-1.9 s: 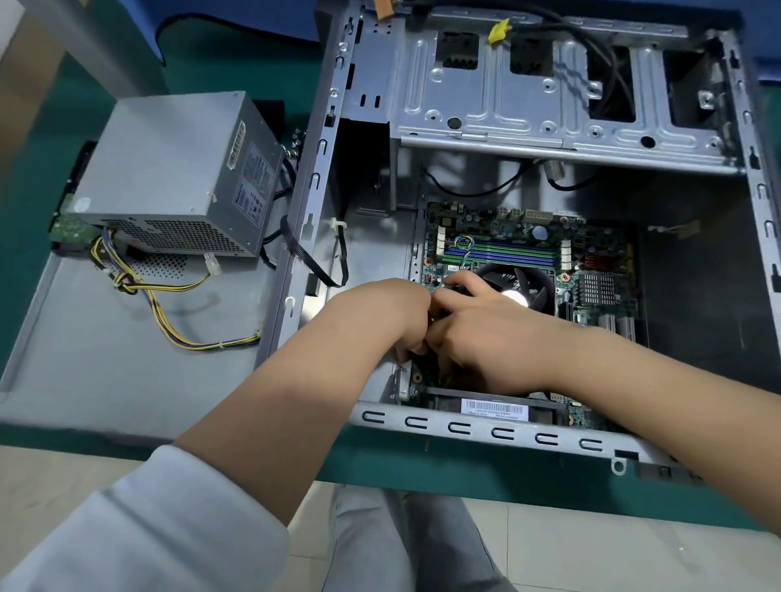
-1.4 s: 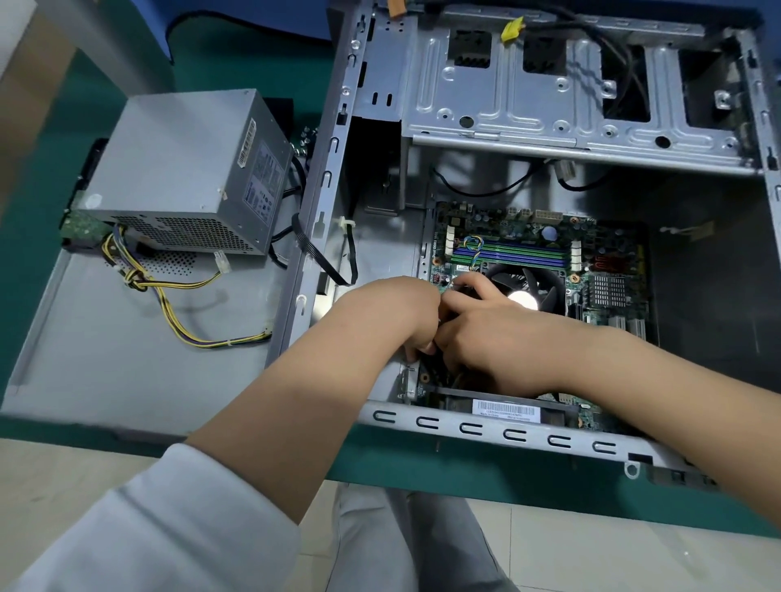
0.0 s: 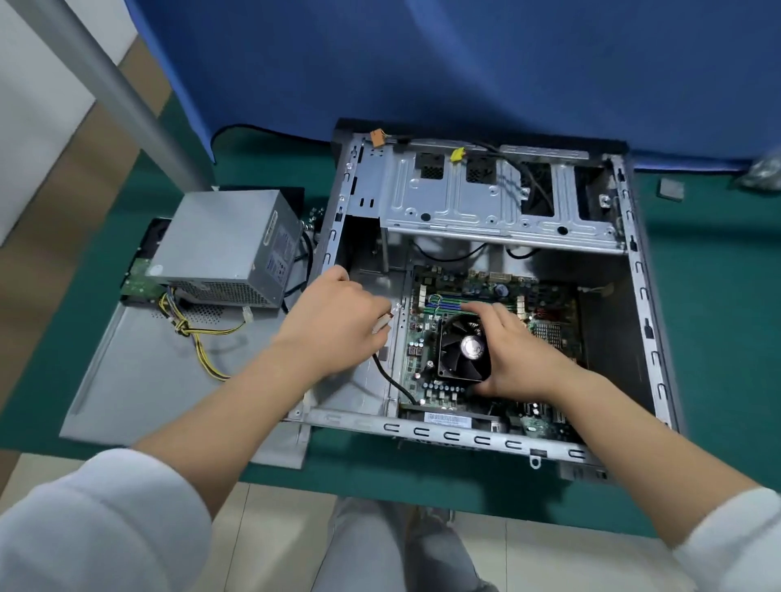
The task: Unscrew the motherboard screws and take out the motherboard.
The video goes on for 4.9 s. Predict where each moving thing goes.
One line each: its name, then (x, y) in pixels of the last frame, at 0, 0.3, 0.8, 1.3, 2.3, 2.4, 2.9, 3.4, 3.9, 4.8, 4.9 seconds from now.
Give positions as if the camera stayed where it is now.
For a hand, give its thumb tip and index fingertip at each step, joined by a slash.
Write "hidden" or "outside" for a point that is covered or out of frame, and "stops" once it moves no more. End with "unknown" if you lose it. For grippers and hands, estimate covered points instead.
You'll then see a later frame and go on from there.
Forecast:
green motherboard with CPU fan: (491, 350) (492, 344) (489, 333) (488, 348) stops
green RAM stick: hidden hidden hidden hidden (464, 295) (464, 295) (461, 293) (466, 287) (375, 208) (313, 255) (310, 251)
black fan cable with white tag: (383, 372) (383, 372) (382, 373) (398, 360) stops
left hand: (390, 318)/(367, 323) (388, 316)/(366, 322) (395, 325)/(395, 298) (405, 270)/(406, 275) (404, 281)/(405, 277) (406, 281)/(406, 276) (405, 283)/(404, 276) (416, 279)/(414, 288) (366, 173)/(377, 176) (281, 252)/(295, 254) (280, 250)/(298, 252)
right hand: (464, 392)/(458, 305) (464, 382)/(459, 298) (465, 371)/(462, 292) (520, 276)/(520, 293) (518, 278)/(524, 296) (521, 282)/(523, 300) (503, 284)/(502, 271) (514, 285)/(507, 282) (416, 252)/(412, 257) (404, 223)/(412, 198) (408, 225)/(410, 199)

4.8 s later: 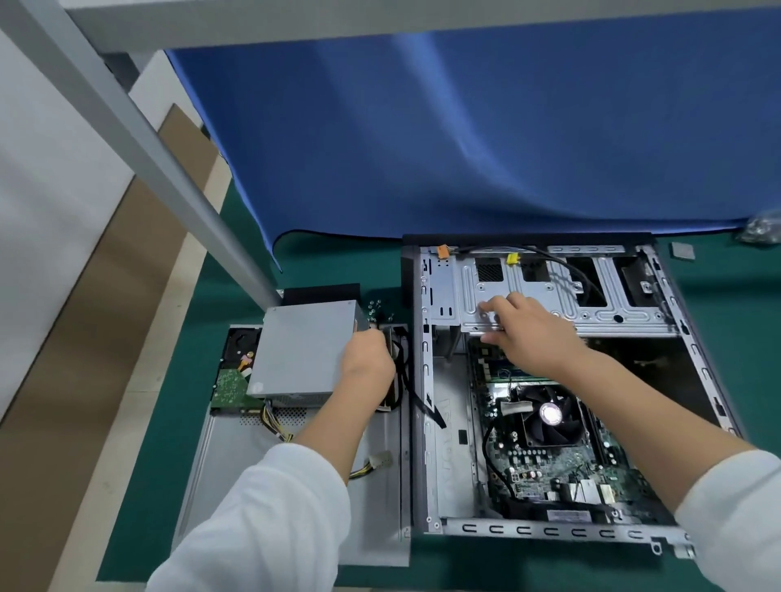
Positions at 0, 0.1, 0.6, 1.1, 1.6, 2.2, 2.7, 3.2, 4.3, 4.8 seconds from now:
green motherboard with CPU fan: (561, 432) (561, 432) (561, 432) (561, 432) (561, 432) (561, 432) (563, 423) (555, 404) (558, 408) (564, 403)
green RAM stick: (390, 354) (389, 353) (410, 367) stops
black fan cable with white tag: (486, 446) (486, 446) (486, 446) (486, 446) (486, 446) (486, 446) (486, 462) (481, 459) (485, 464) (492, 475)
left hand: (367, 358)/(375, 356) (368, 358)/(379, 355) (495, 365)/(497, 355) (488, 376)/(476, 372) (479, 379)/(471, 365) (497, 371)/(476, 368) (483, 438)/(486, 431) (485, 428)/(471, 431) (495, 430)/(473, 430) (488, 419)/(489, 404)
right hand: (479, 325)/(480, 300) (484, 328)/(479, 302) (583, 385)/(573, 376) (569, 370)/(577, 369) (571, 369)/(573, 364) (562, 382)/(570, 355) (561, 444)/(548, 373) (557, 421)/(547, 352) (575, 492)/(586, 449) (584, 449)/(587, 426)

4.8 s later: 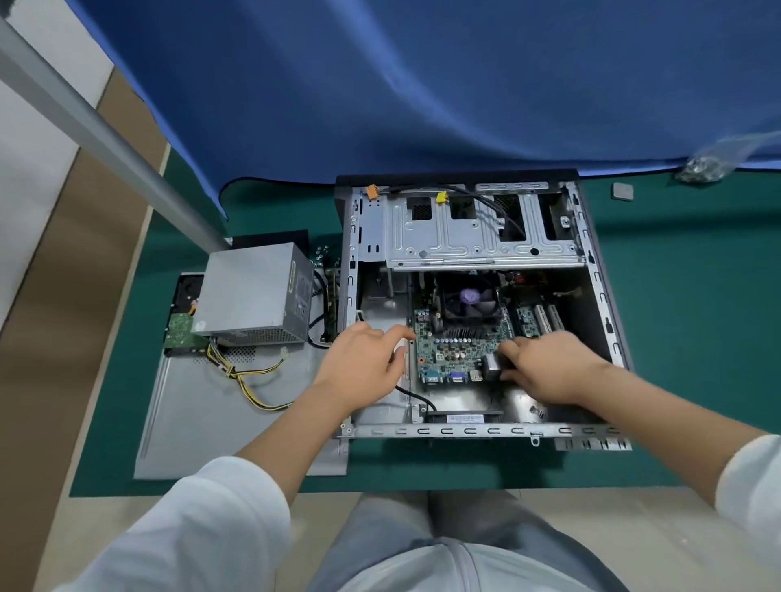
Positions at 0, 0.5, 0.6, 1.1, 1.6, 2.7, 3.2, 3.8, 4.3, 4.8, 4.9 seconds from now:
green motherboard with CPU fan: (486, 332) (488, 324) (486, 324) (502, 371) (496, 372) (440, 353) (412, 358) (411, 356) (404, 367) (316, 432) (307, 433)
yellow and black power cable bundle: (237, 376) (237, 376) (237, 376) (237, 376) (237, 376) (237, 376) (235, 375) (240, 388) (224, 350) (214, 314) (213, 318)
black fan cable with white tag: (404, 391) (421, 375) stops
left hand: (402, 343)/(409, 332) (385, 328)/(392, 297) (384, 312)/(393, 289) (459, 366)/(453, 313) (458, 380)/(447, 296) (355, 353)/(354, 270) (294, 403)/(288, 370) (290, 394)/(288, 379) (225, 356)/(217, 349) (221, 315)/(206, 302) (221, 320)/(205, 306)
right hand: (495, 370)/(503, 351) (502, 353)/(507, 331) (502, 356)/(504, 335) (515, 407)/(522, 386) (473, 373)/(447, 307) (374, 361)/(374, 263) (373, 391)/(372, 286) (374, 393)/(376, 290) (354, 403)/(352, 295) (247, 477)/(234, 378) (236, 480)/(226, 388)

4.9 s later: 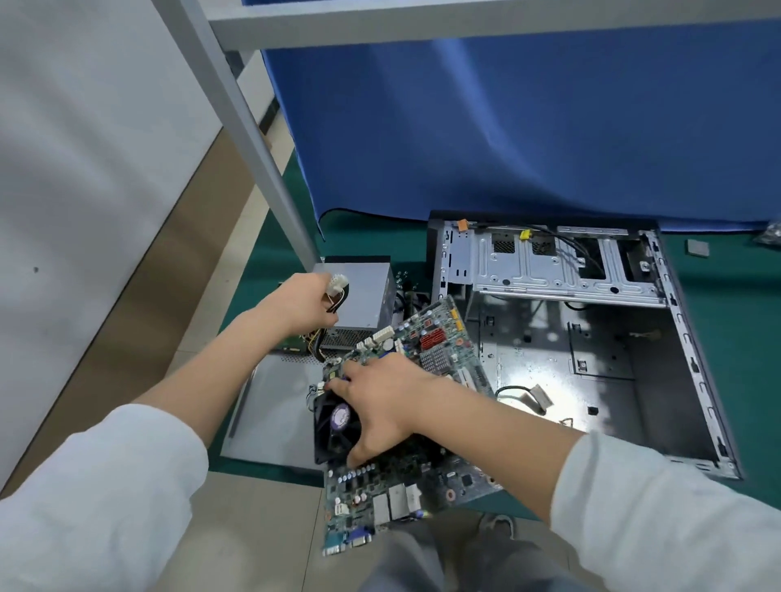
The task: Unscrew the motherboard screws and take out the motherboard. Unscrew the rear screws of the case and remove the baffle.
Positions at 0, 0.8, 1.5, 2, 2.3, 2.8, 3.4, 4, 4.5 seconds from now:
green motherboard with CPU fan: (405, 421) (342, 430) stops
yellow and black power cable bundle: (325, 315) (325, 327) (332, 341) (348, 356) (339, 367) (331, 374) stops
slim silver screwdriver: hidden hidden hidden hidden hidden hidden (528, 290) (609, 355) (704, 456)
left hand: (334, 316)/(325, 302) (333, 335)/(327, 320) (335, 348)/(326, 338) (345, 365)/(342, 355) (381, 371)/(386, 358) (447, 331)/(420, 321) (445, 332)/(418, 320) (468, 364)/(431, 331) (662, 466)/(680, 464)
right hand: (342, 453)/(334, 374) (289, 451)/(301, 389) (311, 455)/(317, 389) (366, 402)/(359, 372) (454, 360)/(444, 345) (554, 316)/(549, 298) (534, 289)/(539, 289) (608, 362)/(596, 364) (690, 440)/(678, 439)

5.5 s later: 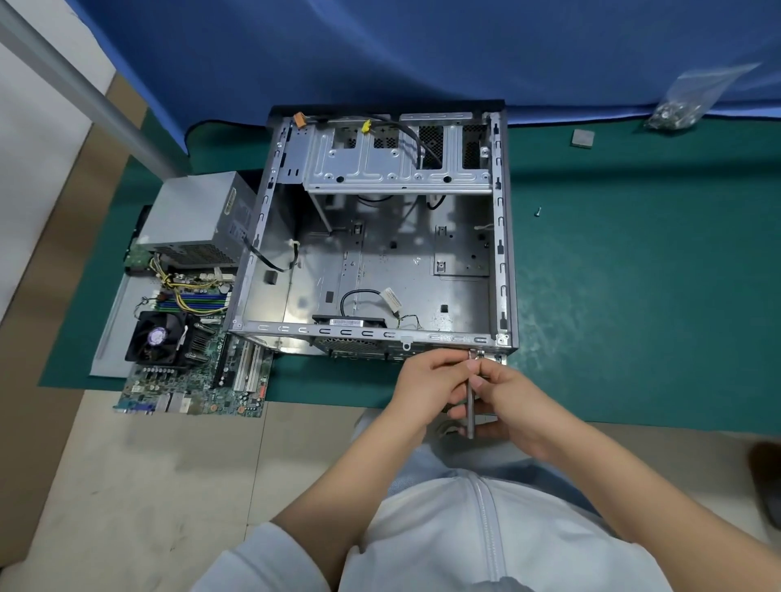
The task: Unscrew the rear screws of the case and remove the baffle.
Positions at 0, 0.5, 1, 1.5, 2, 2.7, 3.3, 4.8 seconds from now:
left hand: (472, 366)/(473, 360) (477, 362)/(478, 358) (480, 352)/(484, 360) (477, 353)/(487, 359) (486, 358)/(490, 366) (476, 359)/(487, 366) (484, 358)/(487, 362) (483, 354)/(492, 358)
right hand: (467, 377)/(449, 379) (469, 376)/(454, 384) (467, 385)/(457, 389) (462, 387)/(461, 391) (466, 398)/(460, 396) (459, 398)/(449, 400) (450, 399)/(456, 398) (463, 394)/(456, 396)

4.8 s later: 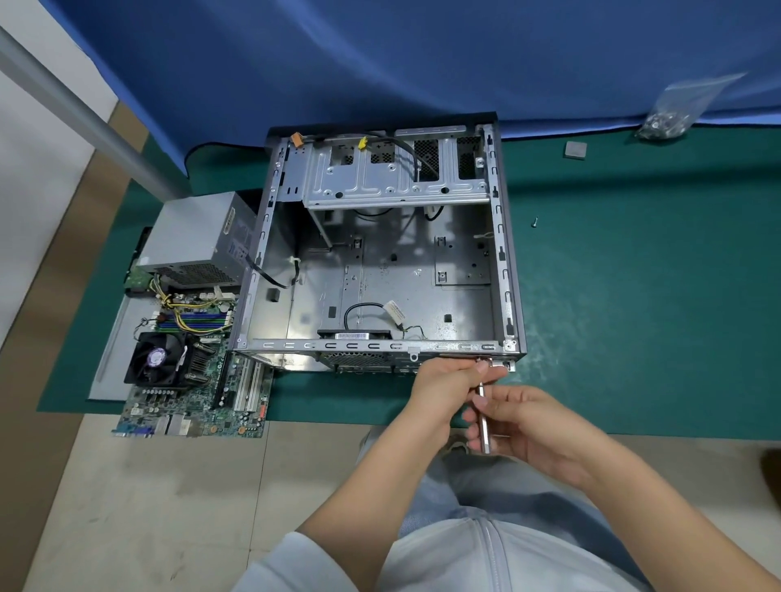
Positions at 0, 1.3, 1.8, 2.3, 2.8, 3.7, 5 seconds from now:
slim silver screwdriver: (483, 417) (407, 275) (281, 212) (247, 196) (331, 169) (331, 161) hidden
small metal screw: hidden (377, 293) (264, 232) (234, 216) hidden hidden hidden
left hand: (487, 364)/(496, 368) (375, 287)/(393, 291) (263, 229)/(272, 223) (234, 215)/(237, 207) (263, 178)/(268, 179) (261, 190)/(271, 192) (425, 329)/(429, 325)
right hand: (468, 405)/(460, 408) (374, 289)/(368, 280) (257, 231)/(259, 230) (235, 223)/(242, 211) (325, 170)/(325, 178) (322, 166)/(324, 151) (432, 336)/(439, 331)

